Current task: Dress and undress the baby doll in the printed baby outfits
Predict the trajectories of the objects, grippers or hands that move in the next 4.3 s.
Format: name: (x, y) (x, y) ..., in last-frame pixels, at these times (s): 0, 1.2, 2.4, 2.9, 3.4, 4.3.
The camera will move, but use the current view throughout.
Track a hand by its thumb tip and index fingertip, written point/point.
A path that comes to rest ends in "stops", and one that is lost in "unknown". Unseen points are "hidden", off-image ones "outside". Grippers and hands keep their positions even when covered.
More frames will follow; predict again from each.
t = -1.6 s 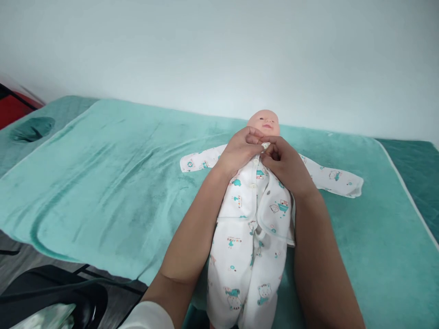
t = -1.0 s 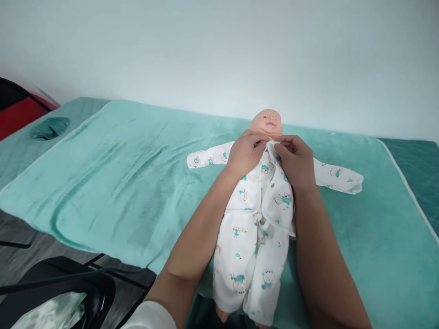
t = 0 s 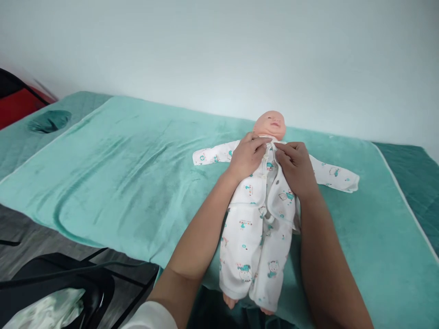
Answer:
white baby jacket with teal print: (268, 180) (271, 177) (267, 182) (269, 177) (269, 171) (271, 168)
left hand: (263, 145)/(273, 141) (273, 154)/(270, 159) (269, 159)/(269, 160) (272, 168)/(271, 168) (267, 178)/(260, 181) (274, 179)/(269, 180)
right hand: (278, 152)/(273, 146) (281, 159)/(281, 161) (266, 168)/(272, 160) (275, 186)/(287, 197) (270, 175)/(282, 196) (272, 175)/(277, 197)

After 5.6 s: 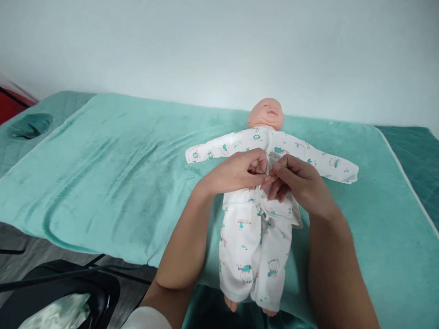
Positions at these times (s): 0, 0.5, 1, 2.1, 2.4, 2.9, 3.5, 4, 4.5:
white baby jacket with teal print: (268, 160) (268, 160) (269, 159) (263, 176) (262, 181) (264, 170) (266, 170) (269, 181) (269, 181)
left hand: (273, 179)/(262, 174) (269, 175)/(265, 172) (263, 177)/(263, 172) (225, 200)/(230, 200) (217, 196)/(222, 191) (196, 163)/(190, 145) (183, 165)/(181, 147) (216, 273)/(227, 260) (209, 295)/(213, 299)
right hand: (271, 162)/(276, 177) (269, 166)/(279, 179) (262, 182)/(273, 178) (262, 204)/(254, 195) (260, 204)/(253, 204) (327, 179)/(331, 166) (324, 189)/(333, 176) (279, 295)/(286, 275) (302, 321)/(301, 317)

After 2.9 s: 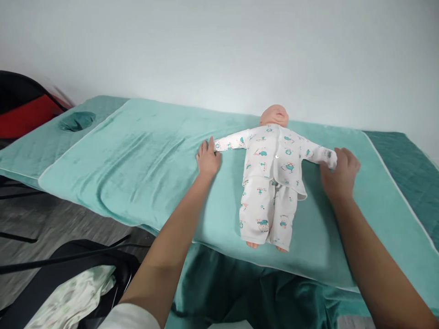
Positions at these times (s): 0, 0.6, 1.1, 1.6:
left hand: (216, 153)/(212, 138) (206, 153)/(204, 140) (236, 230)/(246, 219) (234, 241)/(237, 243)
right hand: (322, 163)/(325, 154) (320, 173)/(327, 163) (287, 245)/(292, 229) (305, 258)/(304, 256)

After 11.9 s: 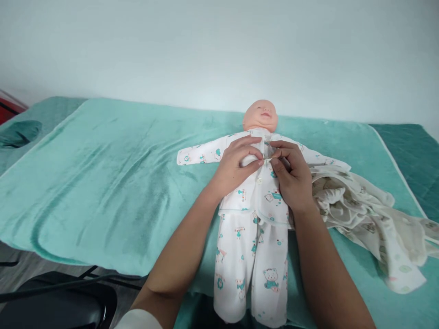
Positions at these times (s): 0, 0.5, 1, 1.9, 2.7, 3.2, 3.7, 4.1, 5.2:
white baby jacket with teal print: (258, 180) (261, 179) (263, 181) (262, 178) (260, 178) (259, 182) (290, 171) (299, 172) (294, 169)
cream baby romper with olive print: (368, 218) (368, 218) (413, 251) (382, 229) stops
left hand: (263, 161)/(262, 161) (262, 184)/(261, 182) (261, 185)/(262, 182) (261, 183)/(261, 182) (261, 181)/(259, 179) (266, 172)/(264, 176) (228, 143)/(218, 160) (208, 149)/(210, 148) (215, 143)/(221, 136)
right hand: (273, 159)/(272, 161) (293, 153)/(294, 153) (321, 187)/(334, 178) (263, 183)/(260, 163) (264, 181)/(261, 162) (266, 180)/(266, 173) (312, 152)/(313, 151) (319, 164)/(321, 157) (303, 146)/(292, 142)

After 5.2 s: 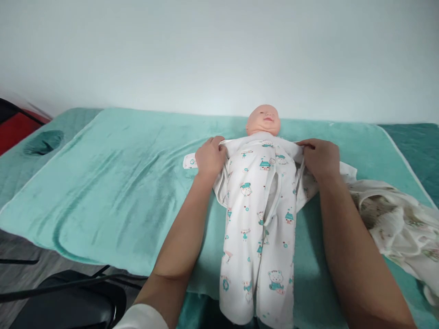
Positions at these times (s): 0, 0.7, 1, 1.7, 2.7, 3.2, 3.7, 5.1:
white baby jacket with teal print: (298, 172) (225, 180) (225, 180) (227, 179) (232, 184) (227, 184) (224, 181) (302, 177)
baby doll: (261, 198) (261, 198) (262, 196) (266, 198) (282, 203) (270, 204) (265, 200) (265, 200)
left hand: (220, 148)/(225, 141) (221, 148)/(225, 142) (222, 149)/(225, 144) (219, 151)/(223, 143) (206, 161)/(198, 141) (219, 163)/(221, 147) (213, 163)/(213, 147) (297, 153)/(296, 148)
right hand: (307, 149)/(296, 145) (233, 156)/(229, 154) (229, 149)/(227, 146) (231, 158)/(234, 153) (245, 153)/(245, 141) (242, 144)/(240, 144) (303, 158)/(296, 147) (314, 153)/(308, 151)

